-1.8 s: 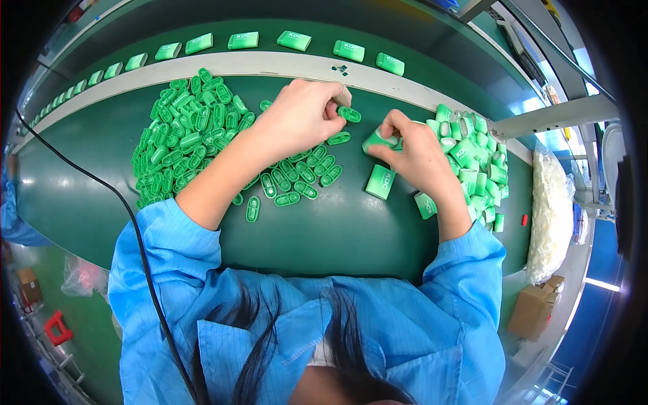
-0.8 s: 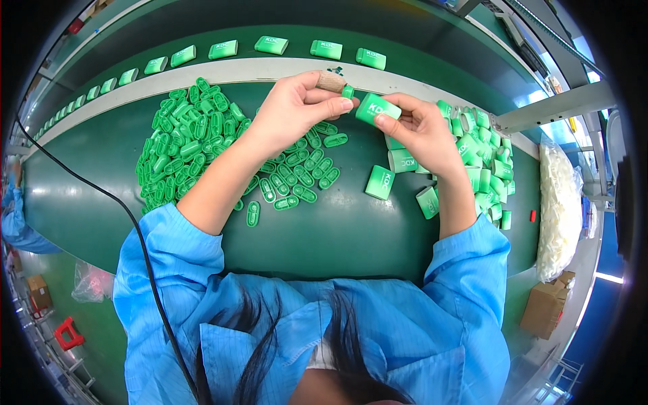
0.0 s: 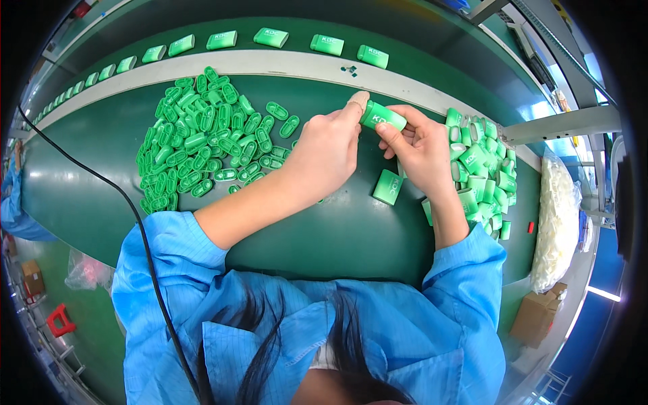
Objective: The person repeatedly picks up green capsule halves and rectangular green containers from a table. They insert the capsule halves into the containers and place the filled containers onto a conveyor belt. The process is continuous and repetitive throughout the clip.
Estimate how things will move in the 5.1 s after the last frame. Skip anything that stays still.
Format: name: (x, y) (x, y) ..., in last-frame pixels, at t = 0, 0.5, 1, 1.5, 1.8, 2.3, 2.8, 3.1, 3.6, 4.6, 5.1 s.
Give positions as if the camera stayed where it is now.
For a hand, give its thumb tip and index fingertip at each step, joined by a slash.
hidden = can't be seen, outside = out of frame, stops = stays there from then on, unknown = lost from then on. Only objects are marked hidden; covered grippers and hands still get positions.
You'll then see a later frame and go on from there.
green KDC container: (384, 117) (396, 64) (428, 68) (416, 134) (441, 119) (394, 105) (393, 107) (392, 111) (393, 108) (385, 55) (385, 55)
green capsule half: (366, 110) (383, 60) (402, 63) (402, 62) (403, 62) (362, 85) (370, 97) (371, 105) (374, 101) hidden hidden
green KDC container: (406, 143) (406, 143) (406, 143) (406, 143) (406, 143) (406, 143) (406, 143) (406, 143) (406, 143) (406, 143) (386, 109)
left hand: (356, 125)/(368, 95) (351, 116)/(361, 87) (349, 137)/(357, 125) (386, 52)/(382, 48) (406, 71)/(407, 53) (362, 91)/(364, 79) (368, 106)/(372, 92) (368, 115)/(370, 96) (371, 113)/(373, 89) (341, 120)/(352, 107) (364, 111)/(373, 102)
right hand: (376, 127)/(379, 114) (392, 70)/(402, 67) (420, 74)/(425, 71) (400, 143)/(403, 127) (425, 125)/(429, 109) (387, 110)/(384, 102) (386, 116)/(382, 109) (384, 119)/(381, 107) (387, 119)/(386, 100) (412, 137)/(409, 116) (381, 120)/(384, 98)

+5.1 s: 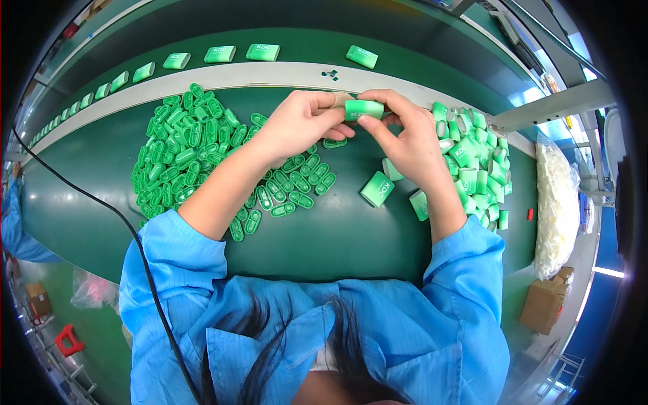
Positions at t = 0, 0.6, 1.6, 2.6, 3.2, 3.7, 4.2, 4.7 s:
green KDC container: (366, 109) (367, 111) (370, 94) (350, 59) stops
green capsule half: (344, 109) (345, 103) (351, 91) hidden hidden hidden hidden hidden
green KDC container: (392, 169) (392, 169) (392, 169) (376, 110) (376, 117) (365, 118) (398, 62) (380, 65)
green capsule half: hidden hidden hidden (349, 112) (355, 112) (347, 113) (353, 51) (353, 51)
left hand: (345, 114)/(354, 103) (349, 115)/(348, 98) (349, 119)/(343, 70) (350, 119)/(355, 98) (354, 122)/(355, 102) (347, 128)/(348, 97) (201, 80)/(196, 56) (176, 72)/(202, 68)
right hand: (362, 121)/(364, 98) (364, 120)/(362, 106) (365, 101)/(371, 89) (371, 116)/(369, 103) (371, 125)/(369, 104) (366, 126)/(370, 107) (400, 61)/(407, 51) (258, 266)/(244, 250)

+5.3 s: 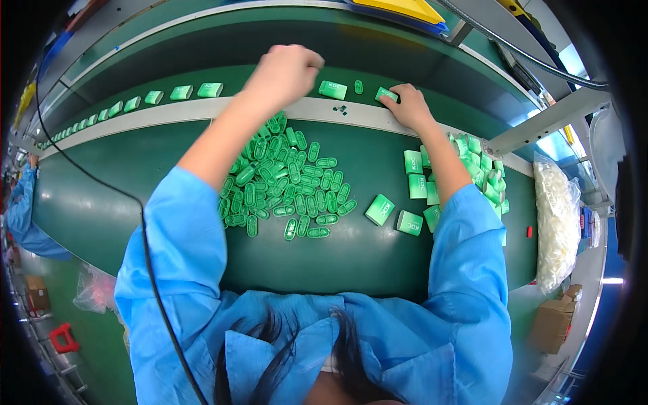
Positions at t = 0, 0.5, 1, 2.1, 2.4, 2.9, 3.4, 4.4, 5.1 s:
green KDC container: (387, 96) (412, 103) (375, 133) (363, 135) (359, 140) (387, 93) (333, 91) stops
green capsule half: (358, 87) (355, 104) (351, 121) (351, 133) (353, 136) hidden hidden hidden hidden
green KDC container: (380, 210) (380, 210) (380, 210) (380, 210) (380, 210) (380, 210) (373, 200) (385, 141) (376, 143)
left hand: (313, 68)/(317, 67) (372, 90)/(374, 84) (352, 131)/(353, 115) (355, 144)/(355, 122) (353, 149)/(355, 127) (274, 102)/(266, 96) (369, 139)/(362, 132) (365, 144)/(363, 132) (358, 151)/(362, 129)
right hand: (385, 97)/(393, 88) (409, 104)/(412, 96) (375, 136)/(371, 126) (368, 148)/(368, 132) (368, 150)/(375, 136) (396, 88)/(406, 85) (368, 207)/(383, 196) (381, 149)/(383, 131) (378, 152)/(382, 138)

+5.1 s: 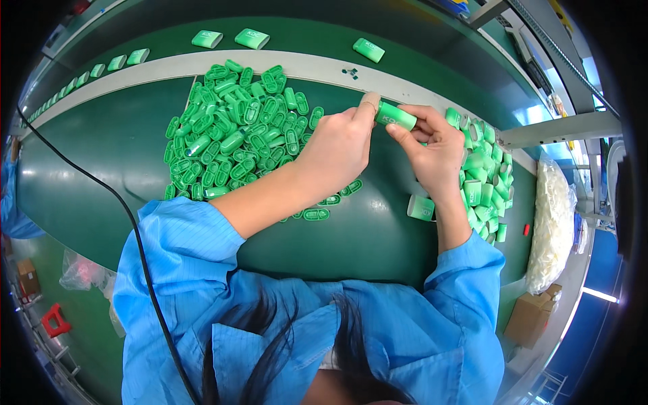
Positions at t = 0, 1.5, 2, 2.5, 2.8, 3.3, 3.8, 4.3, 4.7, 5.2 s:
green KDC container: (397, 116) (404, 67) stops
green KDC container: (421, 208) (415, 153) (417, 119) (411, 122) (408, 119) (397, 74) (405, 68) stops
green capsule half: hidden (375, 119) (378, 100) (383, 110) (385, 109) (380, 70) hidden hidden hidden hidden
green KDC container: (416, 156) (416, 156) (416, 156) (416, 156) (416, 156) (416, 156) (416, 156) (399, 115) (399, 123) (399, 122)
green capsule half: hidden hidden hidden hidden hidden hidden (354, 123) (374, 104) (380, 111) (381, 115)
left hand: (368, 122)/(376, 96) (368, 125)/(377, 111) (376, 106)/(378, 97) (381, 116)/(379, 102) (381, 121)/(387, 98) (356, 95)/(357, 63) (349, 130)/(359, 109) (379, 114)/(381, 100) (376, 122)/(376, 104) (384, 125)/(386, 100)
right hand: (392, 126)/(398, 111) (407, 162)/(411, 136) (403, 122)/(399, 108) (394, 128)/(398, 108) (396, 128)/(400, 107) (394, 81)/(397, 73) (418, 141)/(419, 116) (401, 120)/(399, 105) (393, 130)/(392, 115) (395, 132)/(397, 114)

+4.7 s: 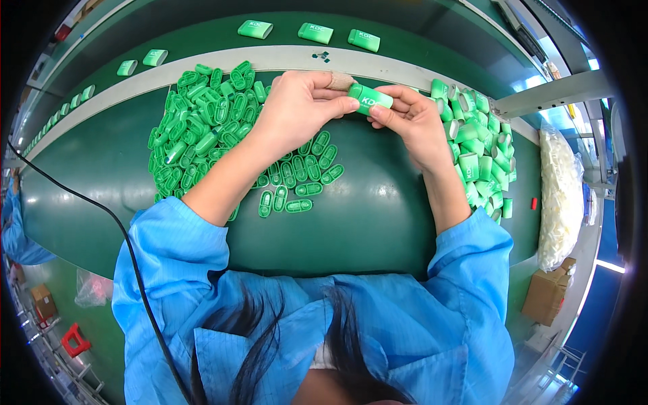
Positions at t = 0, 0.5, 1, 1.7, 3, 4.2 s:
green KDC container: (375, 101) (371, 99) (352, 57) (283, 24) stops
green capsule half: (355, 92) (355, 95) (347, 55) hidden hidden hidden
green KDC container: hidden hidden hidden (411, 105) (378, 97) (351, 38)
left hand: (351, 103)/(351, 85) (358, 105)/(359, 79) (336, 87)/(335, 47) (319, 95)/(322, 83) (352, 98)/(353, 73) (347, 104)/(346, 88)
right hand: (371, 110)/(369, 94) (374, 112)/(374, 93) (370, 69)/(376, 53) (406, 107)/(416, 92) (376, 107)/(379, 89) (431, 116)/(437, 103)

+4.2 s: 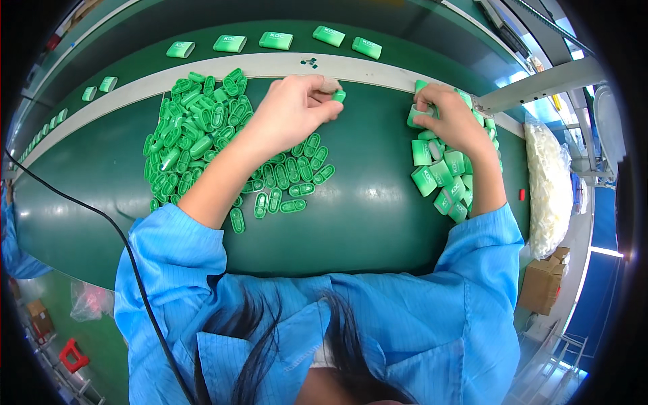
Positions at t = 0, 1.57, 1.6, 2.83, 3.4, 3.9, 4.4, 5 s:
green KDC container: (418, 116) (362, 93) (362, 94) (382, 52) (370, 49) stops
green KDC container: hidden (393, 131) (393, 131) (393, 131) (370, 95) (366, 97) (367, 98) (364, 103)
left hand: (336, 106)/(334, 92) (338, 117)/(346, 80) (338, 119)/(345, 81) (246, 97)/(255, 84) (348, 98)/(351, 83) (345, 99)/(343, 84) (345, 103)/(345, 84) (345, 110)/(346, 87)
right hand: (417, 115)/(421, 102) (370, 101)/(366, 85) (369, 101)/(366, 85) (397, 56)/(400, 43) (372, 105)/(370, 89) (366, 102)/(364, 89) (367, 105)/(366, 92) (365, 114)/(369, 95)

